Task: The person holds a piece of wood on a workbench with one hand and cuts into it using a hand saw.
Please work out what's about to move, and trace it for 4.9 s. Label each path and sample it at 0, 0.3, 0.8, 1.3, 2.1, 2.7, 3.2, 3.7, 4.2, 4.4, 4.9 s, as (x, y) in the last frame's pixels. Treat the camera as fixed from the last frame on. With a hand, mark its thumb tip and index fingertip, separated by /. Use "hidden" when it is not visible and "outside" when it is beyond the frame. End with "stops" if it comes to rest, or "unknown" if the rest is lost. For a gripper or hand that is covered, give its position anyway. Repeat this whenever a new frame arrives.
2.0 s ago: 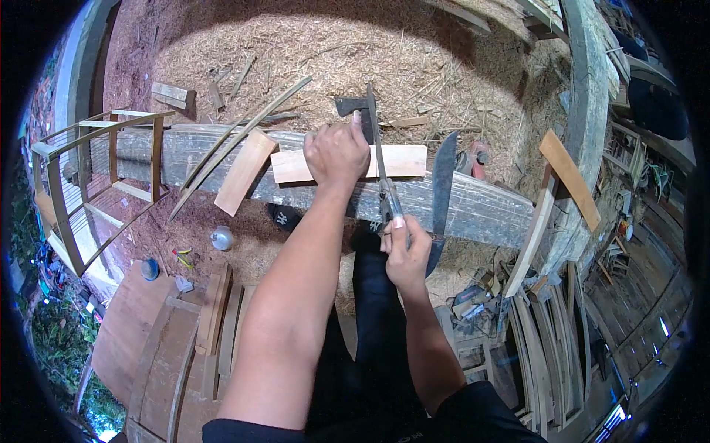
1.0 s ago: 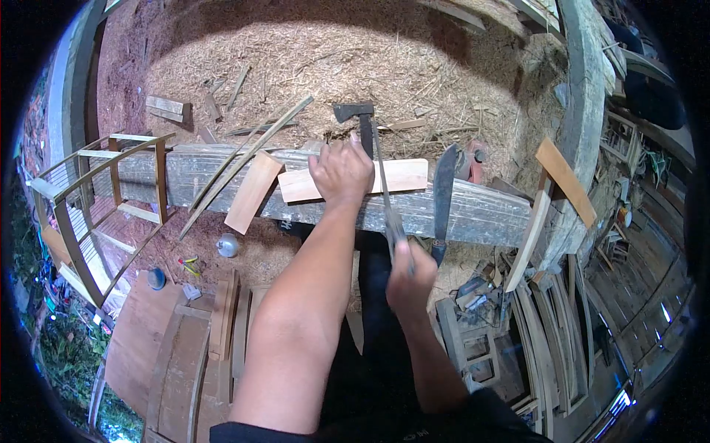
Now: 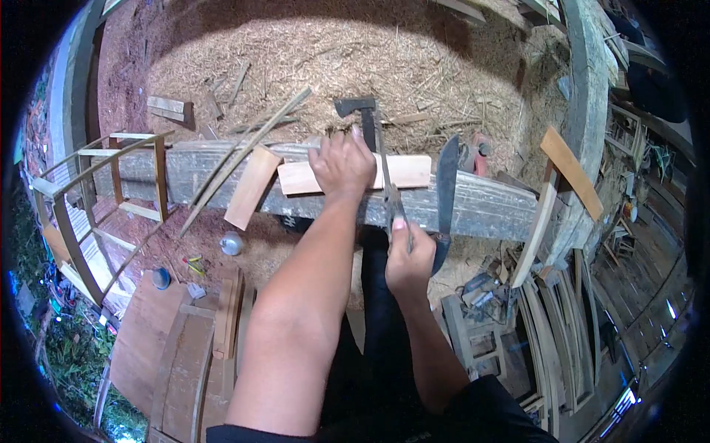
hand saw: (387, 184) (388, 194) (392, 193) (392, 217) (385, 181) (389, 172) (386, 172) (402, 210) (406, 186) (400, 194) (401, 207)
pale wooden plank with a saw cut: (355, 174) (354, 174) (355, 173) (355, 174) (355, 174) (357, 165) (357, 164) (357, 164) (361, 150) (359, 162) (356, 166)
right hand: (397, 221)/(393, 239) (408, 239)/(402, 262) (409, 239)/(404, 266) (406, 272)/(403, 293) (398, 221)/(392, 243) (403, 209)/(401, 222) (392, 217)/(392, 224) (427, 255)/(422, 275) (429, 233)/(425, 258) (428, 245)/(423, 268) (425, 248)/(423, 277)

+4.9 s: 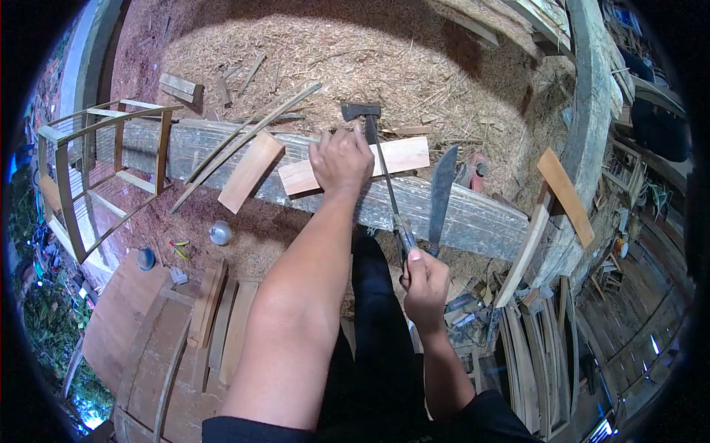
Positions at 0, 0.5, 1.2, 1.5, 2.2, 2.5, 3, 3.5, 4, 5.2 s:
hand saw: (394, 206) (388, 180) (387, 188) (380, 211) (390, 166) (390, 154) (433, 172) (411, 230) (414, 267) (369, 227)
pale wooden plank with a saw cut: (355, 164) (355, 165) (355, 166) (354, 165) (357, 164) (356, 164) (358, 164) (355, 173) (336, 242) (335, 204)
left hand: (358, 131)/(353, 143) (357, 130)/(352, 142) (358, 130)/(354, 144) (359, 130)/(354, 144) (359, 132)/(354, 144) (357, 131)/(352, 144) (364, 134)/(354, 137) (368, 185)/(361, 152) (340, 254)/(345, 229) (347, 217)/(341, 190)
right hand: (414, 249)/(408, 278) (404, 221)/(399, 239) (401, 237)/(397, 257) (400, 255)/(401, 279) (414, 188)/(411, 217) (408, 154)/(405, 189) (460, 247)/(439, 258) (430, 288)/(416, 293) (424, 337)/(410, 330) (358, 277)/(378, 268)

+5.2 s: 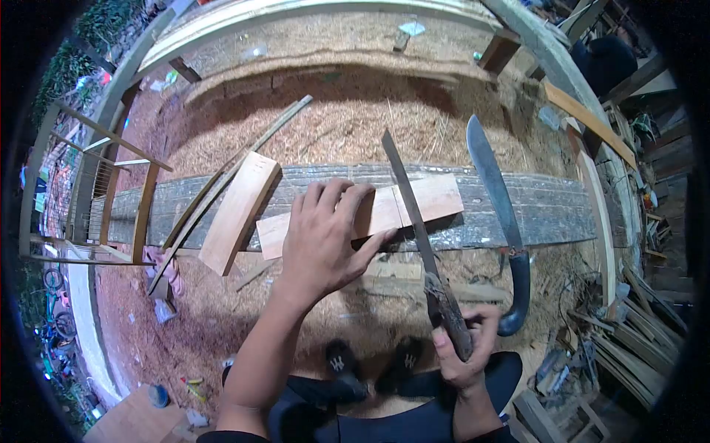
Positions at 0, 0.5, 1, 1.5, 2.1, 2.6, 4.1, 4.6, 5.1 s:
hand saw: (424, 246) (419, 262) (421, 286) (428, 304) (417, 270) (424, 298) (412, 261) (418, 281) (413, 283)
left hand: (386, 231)/(364, 187) (389, 234)/(370, 193) (382, 233)/(371, 195) (378, 229)/(372, 193) (382, 230)/(377, 194) (384, 231)/(376, 195) (380, 230)/(376, 195) (380, 225)/(374, 188) (376, 228)/(379, 195)
right hand: (435, 334)/(462, 308) (441, 333)/(449, 302) (448, 353)/(441, 325) (450, 364)/(445, 340) (442, 325)/(434, 297) (446, 356)/(440, 329) (426, 323)/(411, 318) (433, 344)/(421, 338) (422, 350)/(423, 323)

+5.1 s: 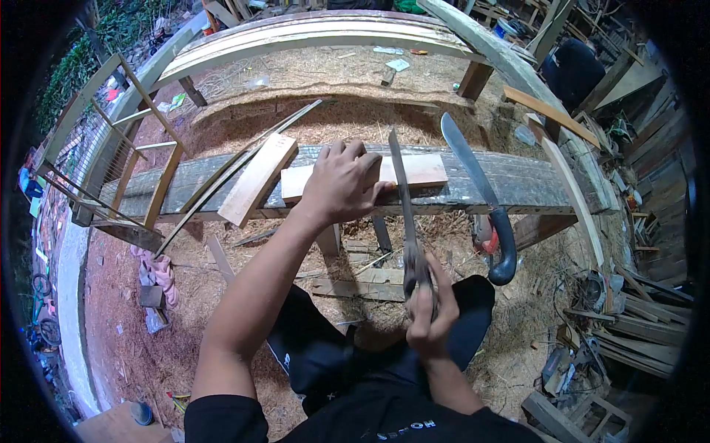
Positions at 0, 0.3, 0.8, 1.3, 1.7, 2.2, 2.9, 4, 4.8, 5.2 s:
hand saw: (408, 221) (403, 203) (409, 230) (415, 245) (418, 241) (406, 192) (416, 228) (415, 227) (416, 187) (413, 200)
right hand: (424, 287)/(421, 261) (418, 269)/(419, 237) (428, 299)/(426, 266) (436, 312)/(432, 280) (439, 309)/(432, 279) (422, 255)/(412, 253) (413, 297)/(419, 307) (419, 293)/(425, 308) (419, 231)/(424, 217) (433, 255)/(443, 246)

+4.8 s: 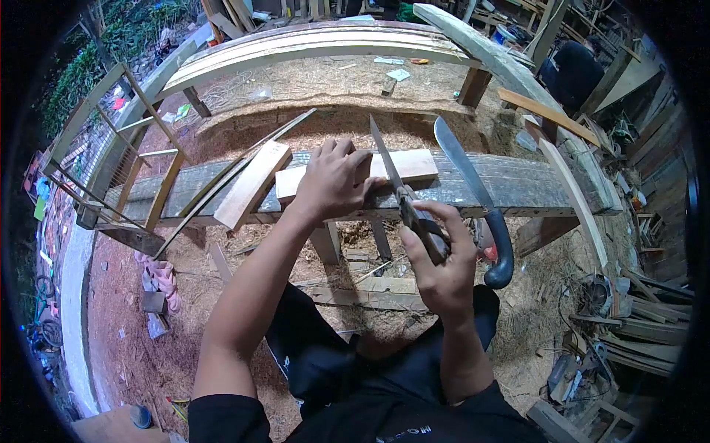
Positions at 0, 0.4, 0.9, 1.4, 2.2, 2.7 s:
hand saw: (399, 186) (403, 202) (401, 213) (443, 224) (436, 233) (426, 223)
pale wooden plank with a saw cut: (357, 175) (357, 175) (358, 175) (360, 183) (355, 203) (356, 191)
left hand: (370, 180)/(366, 155) (372, 182)/(365, 155) (374, 182)/(367, 153) (375, 201)/(376, 165) (372, 218)/(372, 187) (367, 205)/(370, 168)
right hand: (404, 230)/(409, 217) (423, 257)/(433, 248) (419, 282)/(411, 273) (457, 308)/(443, 296) (452, 324)/(439, 311) (437, 303)/(429, 298)

